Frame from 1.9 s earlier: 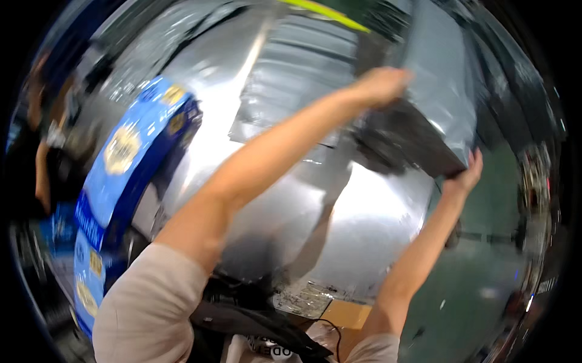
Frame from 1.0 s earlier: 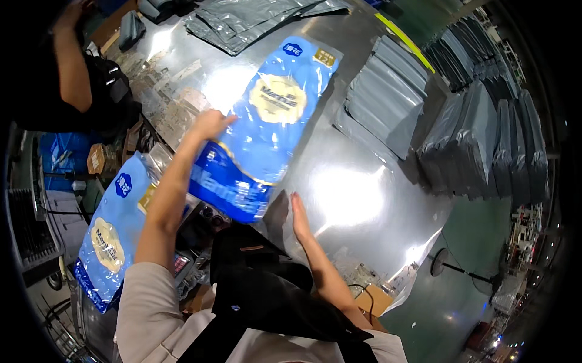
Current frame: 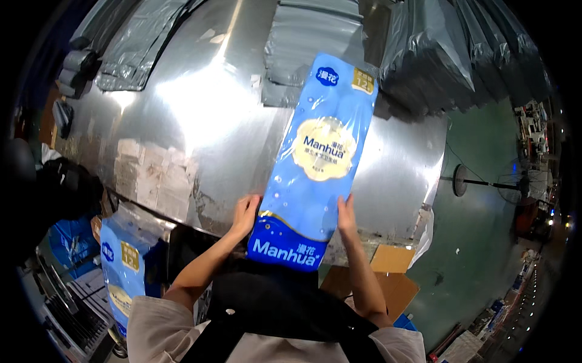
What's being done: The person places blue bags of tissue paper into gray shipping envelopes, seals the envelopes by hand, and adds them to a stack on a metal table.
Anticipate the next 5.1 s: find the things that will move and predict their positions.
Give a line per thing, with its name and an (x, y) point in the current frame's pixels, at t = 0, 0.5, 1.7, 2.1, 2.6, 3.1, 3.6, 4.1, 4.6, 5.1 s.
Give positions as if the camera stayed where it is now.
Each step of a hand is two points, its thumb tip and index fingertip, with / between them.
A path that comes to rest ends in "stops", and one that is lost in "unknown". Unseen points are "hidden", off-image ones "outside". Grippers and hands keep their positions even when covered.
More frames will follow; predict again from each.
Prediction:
blue tissue paper pack: (316, 163) (319, 139) (295, 170) hidden hidden hidden hidden hidden hidden hidden
gray shipping envelope: (311, 44) (319, 32) (318, 78) (302, 143) (303, 155) (304, 157) (310, 129) stops
left hand: (260, 200)/(260, 193) (290, 81)/(292, 76) (262, 131)/(257, 130) (268, 236)/(272, 228) (245, 212)/(241, 222) (241, 216)/(238, 225) (246, 202)/(242, 200) (245, 206)/(239, 202) (242, 200)/(241, 199) (242, 202)/(237, 203)
right hand: (341, 198)/(343, 189) (347, 58)/(353, 63) (345, 150)/(345, 148) (303, 242)/(303, 232) (328, 224)/(333, 230) (273, 221)/(280, 215) (275, 231)/(274, 226) (269, 223)/(275, 217) (266, 218)/(268, 216) (274, 234)/(271, 227)

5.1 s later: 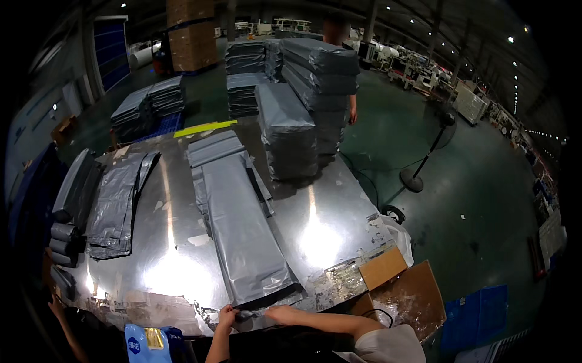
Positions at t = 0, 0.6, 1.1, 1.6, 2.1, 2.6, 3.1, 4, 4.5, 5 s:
gray shipping envelope: (246, 231) (247, 246) (244, 240) (235, 219) (246, 185) (270, 85) (282, 105) stops
left hand: (238, 310)/(234, 311) (213, 297)/(212, 275) (215, 302)/(219, 299) (213, 267)/(219, 266) (214, 224)/(227, 223) (247, 78)/(255, 88) (260, 166)/(249, 162) (241, 329)/(223, 334) (238, 325)/(220, 331) (240, 322)/(232, 326)
right hand: (274, 317)/(269, 314) (308, 270)/(296, 260) (305, 273)/(303, 271) (273, 248)/(275, 247) (281, 212)/(281, 187) (313, 80)/(306, 83) (293, 145)/(310, 135) (319, 288)/(321, 270) stops

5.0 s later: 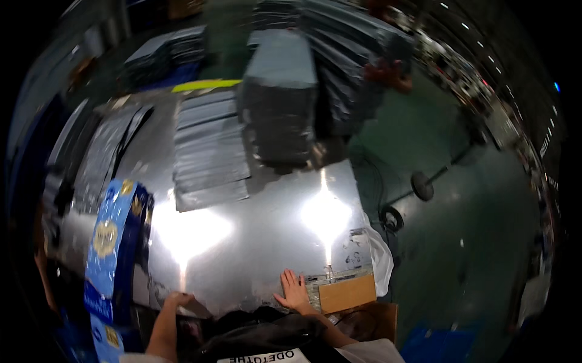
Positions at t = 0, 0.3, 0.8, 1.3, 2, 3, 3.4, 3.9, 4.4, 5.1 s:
blue tissue paper pack: (115, 247) (115, 247) (112, 250) (120, 234) (167, 252) (217, 226) stops
left hand: (194, 298)/(188, 299) (201, 287)/(192, 291) (102, 290)/(100, 286) (94, 284)/(94, 281) (159, 281)/(169, 277) (196, 279)/(192, 272) (196, 277)/(193, 271) (192, 275)/(192, 270) (193, 276)/(193, 271) (200, 280)/(188, 266)
right hand: (276, 294)/(284, 274) (282, 291)/(292, 271) (290, 284)/(300, 265) (209, 278)/(217, 263) (201, 314)/(212, 269) (233, 270)/(249, 261) (231, 270)/(249, 259) unknown

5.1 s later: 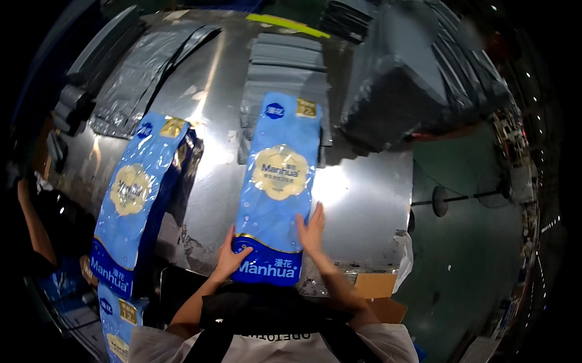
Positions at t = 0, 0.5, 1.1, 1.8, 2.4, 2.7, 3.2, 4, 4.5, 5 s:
blue tissue paper pack: (277, 189) (281, 195) (294, 197) (288, 192) hidden hidden hidden hidden hidden hidden
gray shipping envelope: (286, 83) (286, 83) (295, 92) (299, 92) (275, 184) (284, 160) (272, 170) (276, 178) (286, 175) (277, 202)
left hand: (249, 247)/(234, 228) (231, 212)/(232, 215) (269, 119)/(269, 118) (265, 119)/(262, 119) (247, 270)/(245, 264) (268, 257)/(262, 256) (244, 258)/(240, 259) (243, 260)/(245, 262) (235, 276)/(241, 275) (231, 242)/(257, 243)
right hand: (298, 216)/(320, 204) (283, 105)/(294, 105) (307, 113)/(316, 116) (331, 130)/(330, 127) (306, 260)/(312, 256) (290, 252)/(299, 248) (279, 242)/(289, 239) (240, 261)/(241, 257) (357, 307)/(359, 307) (324, 247)/(310, 236)

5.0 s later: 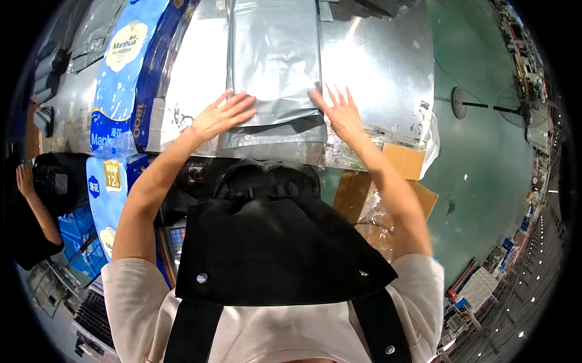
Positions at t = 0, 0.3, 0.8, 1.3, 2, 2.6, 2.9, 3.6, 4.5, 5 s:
gray shipping envelope: (275, 64) (272, 65) (275, 44) (281, 15) (275, 13) (308, 56) (308, 63) hidden hidden hidden
blue tissue paper pack: (136, 64) (136, 64) (136, 64) (124, 57) (133, 16) stops
blue tissue paper pack: (114, 204) (114, 204) (114, 204) (114, 204) (114, 204) (114, 204) (114, 204) (114, 204) (127, 153) (140, 145)
left hand: (223, 114)/(254, 108) (218, 131)/(220, 124) (222, 93)/(228, 88) (151, 102)/(127, 110) (240, 49)/(250, 55) (287, 119)/(284, 121) (285, 103)/(300, 102) unknown
right hand: (336, 110)/(317, 94) (334, 122)/(331, 118) (335, 96)/(335, 92) (331, 92)/(333, 98) (334, 60)/(318, 59) (374, 118)/(361, 118) (362, 117)/(357, 106) unknown

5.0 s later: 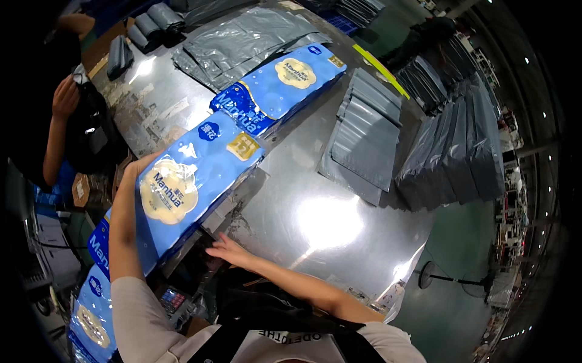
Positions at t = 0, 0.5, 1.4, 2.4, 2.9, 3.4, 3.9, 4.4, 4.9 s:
blue tissue paper pack: (177, 192) (224, 204) (345, 214) (345, 212) (340, 203) (340, 203) hidden hidden hidden
gray shipping envelope: (364, 145) (364, 145) (364, 145) (357, 131) (368, 137) (348, 185) (320, 241) (323, 228) (322, 225)
left hand: (168, 152)/(177, 162) (215, 210)/(204, 143) (312, 212)/(306, 210) (337, 147)/(336, 147) (347, 133)/(348, 132) (327, 144)/(322, 143) (273, 270)/(276, 259) (272, 236)/(263, 242) (267, 236)/(263, 242)
right hand: (209, 250)/(221, 234) (279, 199)/(254, 190) (384, 183)/(399, 182) (372, 156)/(372, 160) (380, 149)/(387, 140) (369, 169)/(372, 170) (313, 287)/(316, 275) (334, 263)/(337, 269) (299, 238)/(301, 233)

